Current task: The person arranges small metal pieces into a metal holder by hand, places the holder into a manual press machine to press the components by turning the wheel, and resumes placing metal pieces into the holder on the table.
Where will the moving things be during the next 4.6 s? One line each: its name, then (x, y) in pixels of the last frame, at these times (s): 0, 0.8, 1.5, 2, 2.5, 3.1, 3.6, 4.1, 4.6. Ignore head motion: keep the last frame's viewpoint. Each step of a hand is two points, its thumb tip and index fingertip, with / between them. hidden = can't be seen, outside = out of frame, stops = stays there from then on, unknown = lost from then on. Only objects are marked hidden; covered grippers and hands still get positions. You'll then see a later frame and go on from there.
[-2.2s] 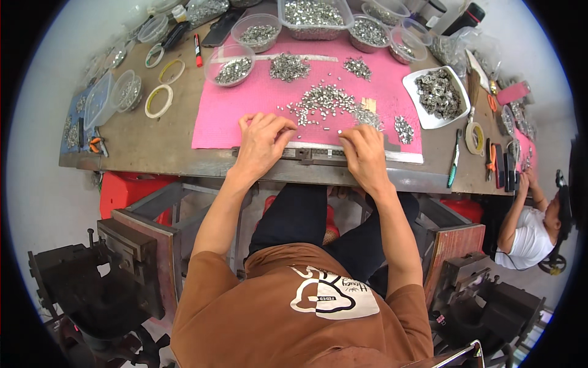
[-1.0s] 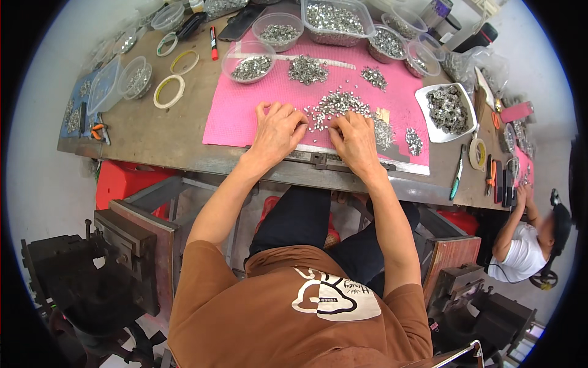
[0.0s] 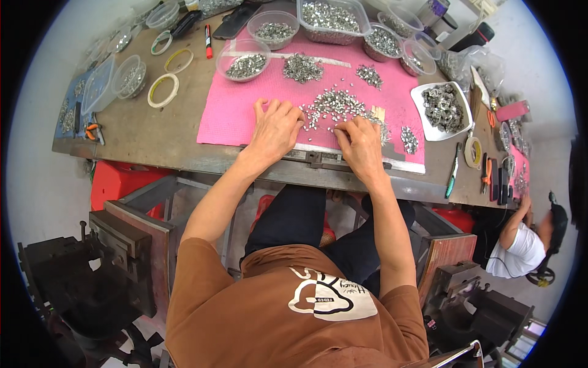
left hand: (300, 122)/(301, 119) (339, 160)/(340, 154) (295, 127)/(295, 123) (303, 127)/(302, 123) (298, 125)/(298, 122) (299, 127)/(297, 124) (322, 139)/(322, 135) (344, 161)/(346, 155) (314, 136)/(322, 118)
right hand: (339, 133)/(339, 128) (354, 138)/(356, 135) (329, 129)/(331, 126) (334, 132)/(337, 129) (355, 161)/(357, 156) (337, 132)/(337, 127) (336, 128)/(339, 124) (357, 163)/(362, 158) (358, 169)/(357, 160)

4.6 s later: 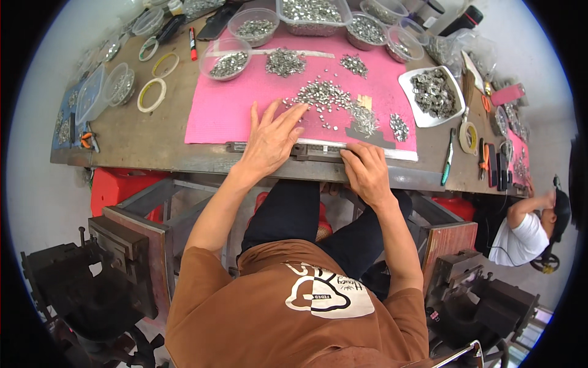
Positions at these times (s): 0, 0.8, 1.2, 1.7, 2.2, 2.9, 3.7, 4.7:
left hand: (299, 130)/(306, 110) (281, 126)/(281, 122) (285, 124)/(283, 120) (308, 135)/(309, 132) (339, 153)/(339, 147) (287, 118)/(285, 115) (345, 153)/(346, 148) (306, 160)/(299, 139)
right hand: (347, 160)/(345, 151) (316, 120)/(312, 115) (308, 119)/(307, 114) (338, 123)/(341, 121) (349, 154)/(354, 149) (361, 149)/(364, 146) (363, 148)/(365, 146) (355, 160)/(360, 146)

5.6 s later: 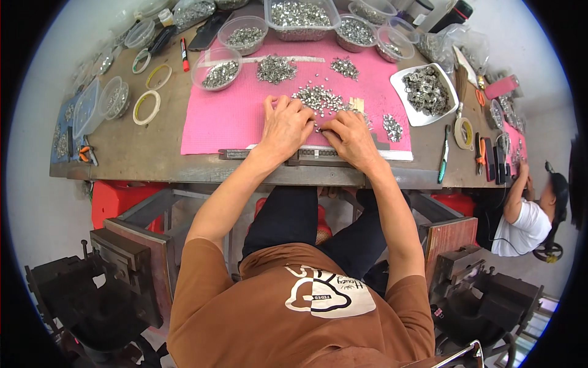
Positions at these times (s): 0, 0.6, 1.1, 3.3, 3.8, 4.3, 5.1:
left hand: (312, 122)/(310, 118) (306, 135)/(303, 130) (316, 155)/(315, 147) unknown
right hand: (326, 133)/(327, 128) (324, 132)/(325, 128) (331, 154)/(333, 148) (474, 309)/(546, 249) (471, 304)/(515, 275) (473, 304)/(517, 273) (494, 287)/(529, 258)

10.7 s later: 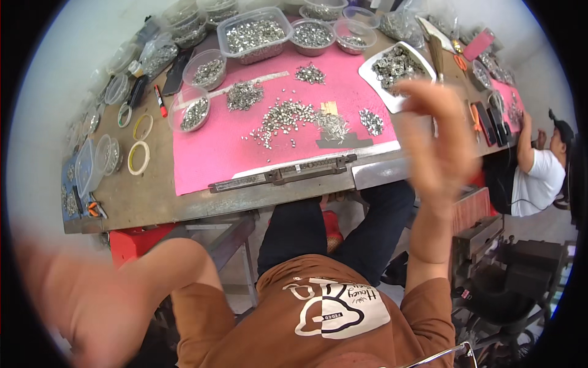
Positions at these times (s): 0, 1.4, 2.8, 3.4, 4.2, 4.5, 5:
right hand: (410, 120)/(418, 88) (311, 135)/(304, 116) (335, 157)/(335, 152) (334, 164)/(333, 158) (333, 163)/(330, 156) (319, 133)/(317, 126) (336, 157)/(336, 155)

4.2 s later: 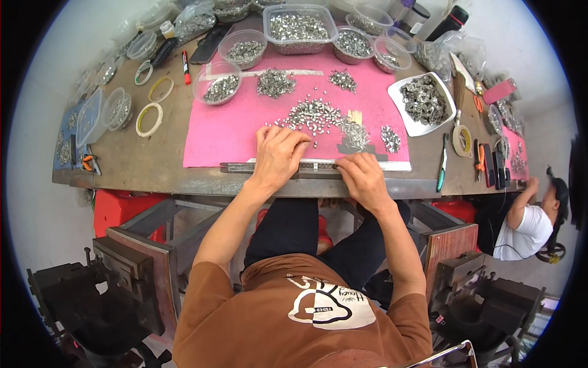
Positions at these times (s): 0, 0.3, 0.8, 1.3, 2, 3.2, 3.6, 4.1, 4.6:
long dark metal holder: (300, 168) (300, 168) (300, 168) (300, 168) (300, 168) (301, 169) (302, 169) (339, 171) (338, 171)
left hand: (307, 145)/(307, 139) (318, 146)/(311, 142) (307, 140)/(300, 138) (304, 141)/(301, 138) (330, 163)/(329, 158) (258, 166)/(253, 152) (237, 183)/(229, 163) (329, 175)/(335, 157) (329, 178)/(334, 158)
right hand: (342, 167)/(340, 159) (332, 135)/(332, 128) (346, 162)/(345, 160) (336, 138)/(334, 134) (329, 133)/(331, 132) (349, 164)/(353, 159) (366, 163)/(370, 161) (364, 171)/(367, 165) (368, 149)/(369, 147)

